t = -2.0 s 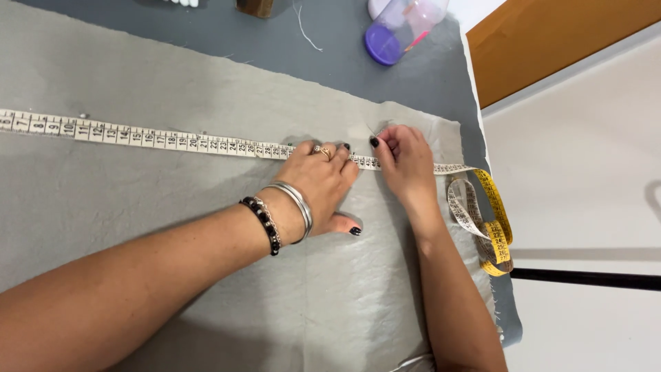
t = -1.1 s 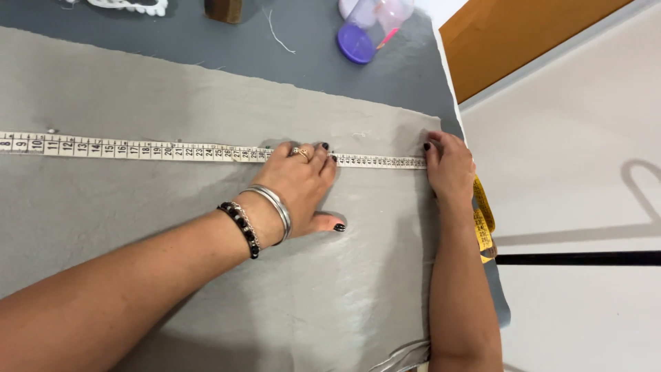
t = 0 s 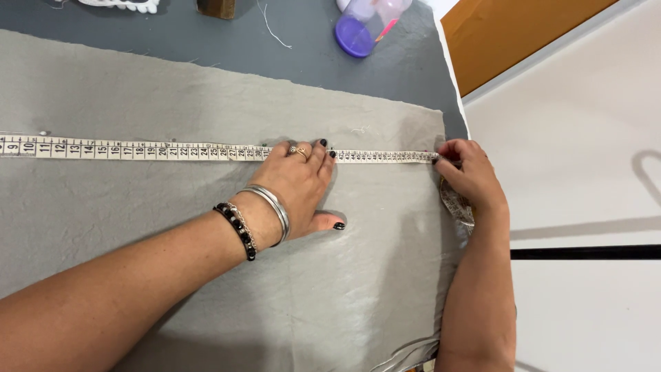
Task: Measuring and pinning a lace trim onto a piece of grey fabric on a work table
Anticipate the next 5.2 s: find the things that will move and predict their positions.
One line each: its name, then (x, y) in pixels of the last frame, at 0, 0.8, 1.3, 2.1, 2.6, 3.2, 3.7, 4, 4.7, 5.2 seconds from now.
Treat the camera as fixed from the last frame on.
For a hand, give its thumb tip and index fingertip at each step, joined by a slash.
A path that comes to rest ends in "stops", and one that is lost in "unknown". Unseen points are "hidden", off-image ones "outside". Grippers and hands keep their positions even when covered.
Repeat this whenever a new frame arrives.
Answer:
white and yellow measuring tape: (349, 157) (348, 156) (347, 156) (333, 154) (328, 155) (325, 157) stops
sewing pin with pink head: hidden hidden hidden hidden hidden (418, 148) (395, 150) (395, 150) hidden hidden
left hand: (337, 225)/(326, 158) (336, 225)/(323, 158) (340, 227)/(326, 158) (417, 230)/(386, 172) (408, 222)/(383, 168) (411, 224)/(383, 166) (408, 219)/(385, 166) stops
right hand: (438, 164)/(440, 152) (435, 154)/(443, 152) (435, 155)/(442, 152) (436, 156)/(441, 152) (444, 149)/(445, 143) (428, 152)/(429, 154) (404, 152)/(401, 147) (404, 150)/(402, 146) (404, 153)/(402, 150) (400, 152)/(396, 150)

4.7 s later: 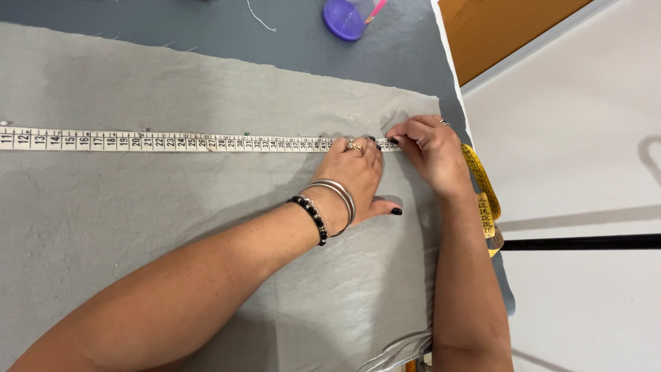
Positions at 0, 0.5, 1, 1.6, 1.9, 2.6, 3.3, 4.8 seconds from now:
right hand: (396, 140)/(393, 137) (391, 139)/(387, 136) (390, 136)/(388, 134) (387, 135)/(386, 134) (387, 136)/(385, 134) (387, 137)/(383, 135) (394, 140)/(390, 123) (383, 140)/(384, 136)

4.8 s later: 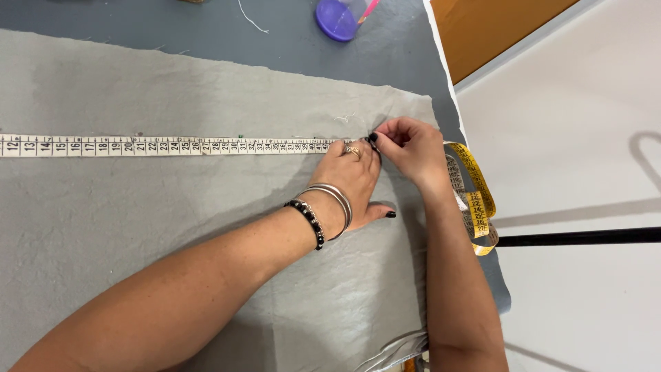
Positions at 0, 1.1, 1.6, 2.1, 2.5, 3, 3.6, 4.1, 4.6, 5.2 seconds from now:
white and yellow measuring tape: (305, 147) (304, 146) (303, 145) (303, 146) (302, 146) (392, 146) (398, 143) (407, 146) (388, 148) (398, 146)
left hand: (389, 210)/(372, 152) (390, 211)/(374, 151) (389, 211)/(373, 154) (388, 212)/(372, 153) (390, 203)/(373, 154) (387, 198)/(371, 153) (388, 197)/(368, 150) (386, 195)/(366, 150) (392, 199)/(376, 153) (395, 211)/(390, 162)
right hand: (377, 139)/(379, 135) (396, 131)/(415, 127) (415, 129)/(416, 123) (405, 140)/(405, 130) (399, 144)/(401, 140) (436, 126)/(437, 119) (446, 124)/(447, 116) (435, 144)/(439, 144) (396, 149)/(401, 143) (402, 141)/(403, 138)

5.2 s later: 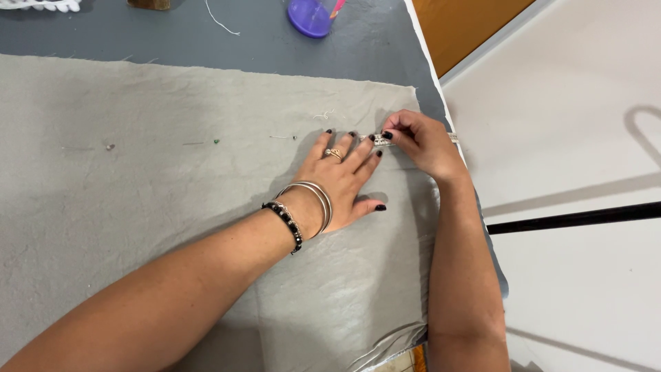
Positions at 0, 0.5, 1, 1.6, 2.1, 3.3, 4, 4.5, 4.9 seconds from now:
left hand: (380, 205)/(374, 156) (380, 206)/(362, 152) stops
right hand: (385, 134)/(386, 131) (383, 134)/(384, 131) (383, 131)/(385, 128) (420, 127)/(423, 120) (418, 128)/(423, 121) (417, 129)/(418, 121) (410, 139)/(411, 131) stops

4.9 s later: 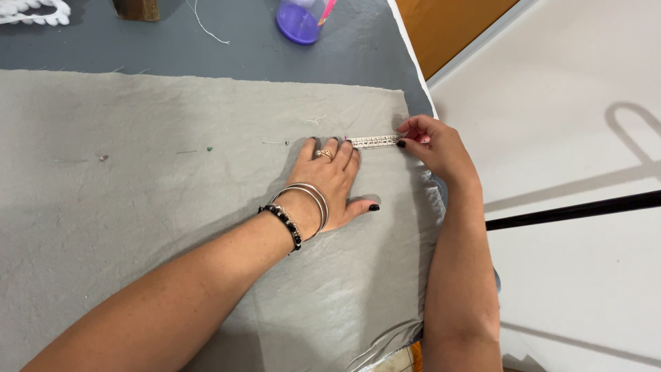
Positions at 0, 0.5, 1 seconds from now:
left hand: (371, 203)/(353, 151) (388, 201)/(373, 148) (417, 197)/(387, 144)

